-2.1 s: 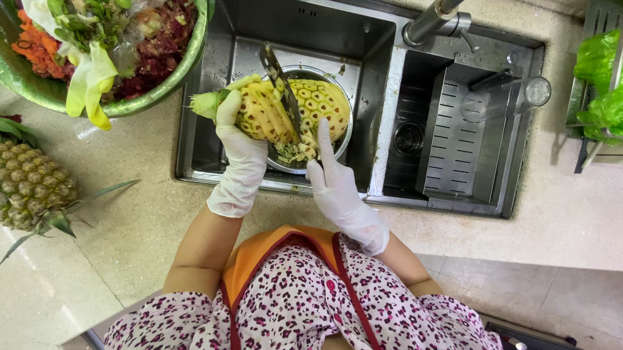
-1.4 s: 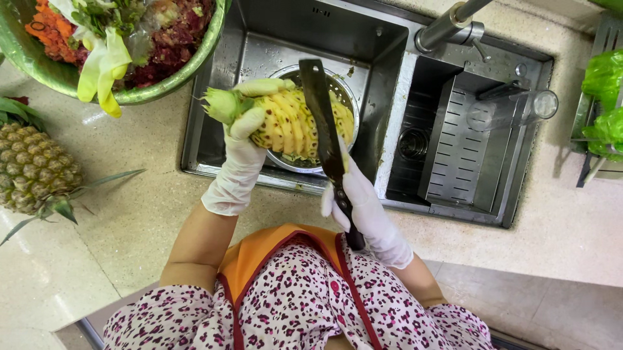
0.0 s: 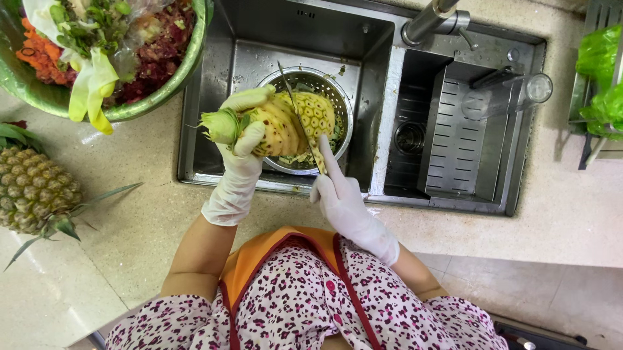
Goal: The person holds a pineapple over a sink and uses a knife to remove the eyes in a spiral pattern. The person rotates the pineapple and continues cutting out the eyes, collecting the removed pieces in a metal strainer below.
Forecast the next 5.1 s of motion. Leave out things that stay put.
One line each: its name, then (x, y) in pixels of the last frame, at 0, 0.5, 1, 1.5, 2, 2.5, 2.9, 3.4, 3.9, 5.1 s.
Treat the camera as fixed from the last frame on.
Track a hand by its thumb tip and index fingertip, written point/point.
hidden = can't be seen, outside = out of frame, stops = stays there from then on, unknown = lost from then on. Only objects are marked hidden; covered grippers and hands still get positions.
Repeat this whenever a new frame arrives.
peeled pineapple: (280, 123) (275, 135) (307, 130) (285, 111) (294, 116) (290, 107) (289, 111) (288, 120) (289, 111) (283, 122)
dark-bladed knife: (312, 144) (342, 120) (358, 117) (314, 157) (316, 141) (296, 135) (318, 145) (316, 143) (300, 143) (301, 145)
left hand: (262, 128)/(260, 99) (245, 133)/(257, 107) (285, 134)/(284, 84) (234, 86)/(247, 85) (245, 91)/(257, 89) (236, 90)/(246, 88) (245, 95)/(245, 85) (255, 106)/(261, 96) (254, 107)/(252, 90) (287, 142)/(261, 99)
right hand: (320, 187)/(320, 142) (354, 133)/(338, 128) (373, 138)/(336, 137) (329, 182)/(323, 149) (325, 171)/(332, 132) (307, 173)/(321, 133) (334, 168)/(325, 133) (328, 169)/(327, 133) (314, 185)/(326, 142) (321, 189)/(325, 145)

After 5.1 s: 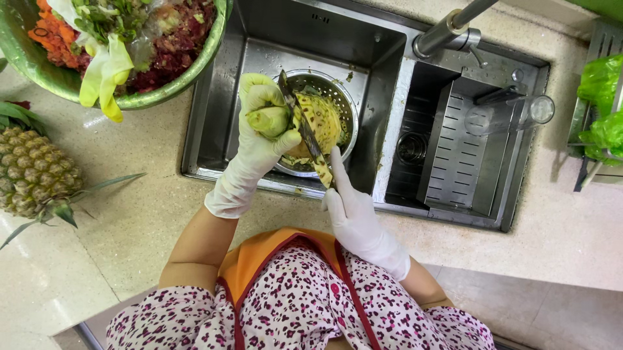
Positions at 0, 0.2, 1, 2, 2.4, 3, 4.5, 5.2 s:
peeled pineapple: (302, 123) (306, 124) (303, 142) (302, 133) (292, 127) (288, 121) (277, 113) (277, 119)
dark-bladed knife: (314, 148) (316, 146) (363, 125) (369, 145) (346, 174) (331, 172) (331, 164) (314, 123)
left hand: (305, 144)/(281, 99) (307, 147)/(284, 105) (250, 85)/(276, 91) (252, 84)/(279, 90) (239, 90)/(262, 90) (234, 95)/(256, 91) (213, 92)/(237, 80) (219, 100)/(240, 86)
right hand: (331, 192)/(338, 149) (334, 195)/(337, 150) (362, 162)/(347, 138) (376, 166)/(352, 179) (357, 197)/(353, 164) (343, 204)/(361, 164) (345, 204)/(361, 161) (328, 170)/(354, 129)

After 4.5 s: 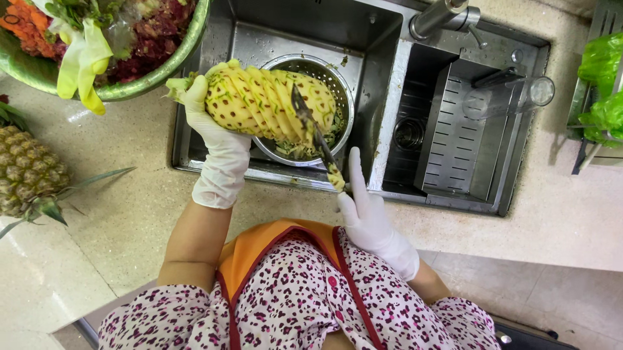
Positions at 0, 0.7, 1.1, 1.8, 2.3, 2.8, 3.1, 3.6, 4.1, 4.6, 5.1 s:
peeled pineapple: (267, 102) (267, 109) (255, 109) (261, 107) (270, 129) (294, 120) (276, 111) (280, 109) (278, 104) (276, 96) (279, 104)
dark-bladed knife: (325, 154) (306, 111) (337, 158) (320, 149) (352, 123) (358, 105) (324, 150) (321, 158) (312, 152) (297, 126) (323, 149)
left hand: (198, 82)/(223, 68) (205, 90)/(226, 74) (198, 105)/(212, 76) (208, 110)/(218, 75) (235, 136)/(253, 102) (243, 77)/(263, 73) (224, 82)/(237, 79) (226, 81)/(240, 78) (222, 81)/(238, 78) (217, 79)/(238, 74) (228, 84)/(242, 71)
right hand: (341, 194)/(357, 149) (323, 161)/(348, 116) (353, 173)/(330, 149) (336, 188)/(351, 143) (366, 135)/(337, 124) (356, 138)/(350, 114) (341, 176)/(339, 138) (332, 180)/(334, 144) (324, 190)/(337, 147) (308, 165)/(324, 123) (336, 174)/(334, 134)

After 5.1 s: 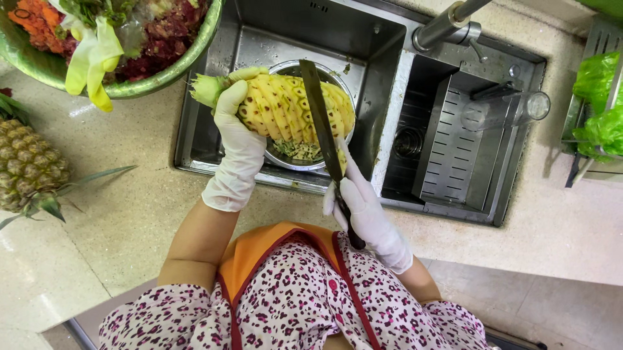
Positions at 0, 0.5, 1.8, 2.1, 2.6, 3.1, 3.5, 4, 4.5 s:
peeled pineapple: (288, 107) (294, 115) (291, 118) (318, 139) (299, 105) (307, 112) (302, 101) (311, 103) (300, 101)
dark-bladed knife: (329, 154) (324, 135) (363, 118) (342, 135) (334, 148) (326, 136) (315, 152) (305, 109) (328, 153)
left hand: (239, 85)/(253, 73) (251, 96)/(264, 80) (251, 109)/(264, 81) (294, 148)/(322, 85) (252, 70)/(265, 71) (264, 79)/(269, 79) (241, 72)/(260, 72) (256, 77)/(267, 73) (255, 80)/(264, 65)
right hand: (342, 179)/(340, 140) (335, 165)/(340, 125) (373, 136)/(349, 135) (371, 140)/(332, 148) (352, 179)/(351, 139) (336, 160)/(341, 126) (324, 186)/(342, 147) (316, 155)/(337, 116) (341, 176)/(336, 140)

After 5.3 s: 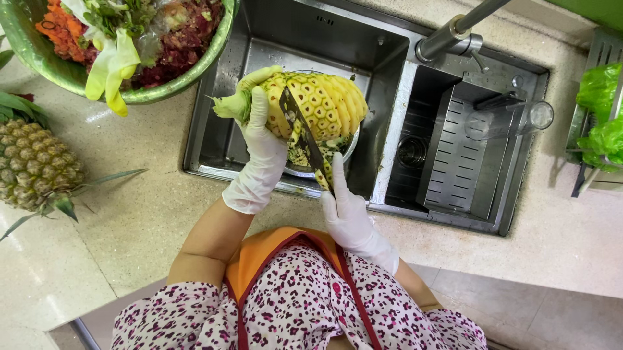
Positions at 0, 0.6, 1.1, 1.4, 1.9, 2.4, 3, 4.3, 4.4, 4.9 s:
peeled pineapple: (307, 107) (307, 117) (305, 125) (301, 116) (309, 124) (328, 153) (305, 109) (312, 120) (312, 120) (316, 135)
dark-bladed knife: (315, 157) (335, 152) (331, 146) (315, 152) (311, 128) (340, 152) (369, 129) (320, 120) (318, 119) (374, 126)
left hand: (259, 89)/(268, 75) (277, 115)/(271, 85) (276, 124)/(268, 96) (277, 122)/(260, 93) (295, 136)/(275, 105) (323, 181)/(315, 131) (257, 82)/(258, 72) (312, 114)/(294, 90) (306, 113)/(292, 93) (255, 87)/(274, 89)
right hand: (326, 196)/(342, 157) (352, 175)/(345, 139) (346, 168)/(334, 136) (330, 195)/(346, 152) (326, 170)/(339, 128) (371, 146)/(334, 157) (373, 158)/(377, 121) (330, 163)/(340, 122) (331, 156)/(333, 118) (355, 173)/(363, 137)

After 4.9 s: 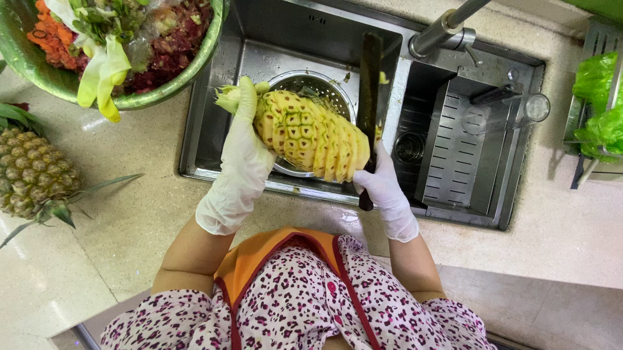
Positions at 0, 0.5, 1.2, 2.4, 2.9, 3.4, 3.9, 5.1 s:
peeled pineapple: (307, 132) (311, 137) (288, 118) (295, 129) (282, 117) (288, 126) (288, 127) (274, 117)
dark-bladed knife: (367, 122) (343, 158) (340, 165) (329, 154) (326, 167) (334, 150) (336, 157) (334, 168)
left hand: (242, 86)/(263, 88) (284, 96)/(295, 87) (231, 87)/(262, 86) (251, 94)/(269, 94) (229, 91)/(251, 88) (237, 95)/(251, 91) (232, 97)/(247, 94) (212, 99)/(235, 82)
right hand: (348, 170)/(356, 133) (359, 149)/(324, 160) (356, 190)/(351, 157) (344, 182)/(347, 143) (340, 199)/(354, 159) (346, 179)/(347, 141) (352, 175)/(341, 146) (347, 184)/(339, 154)

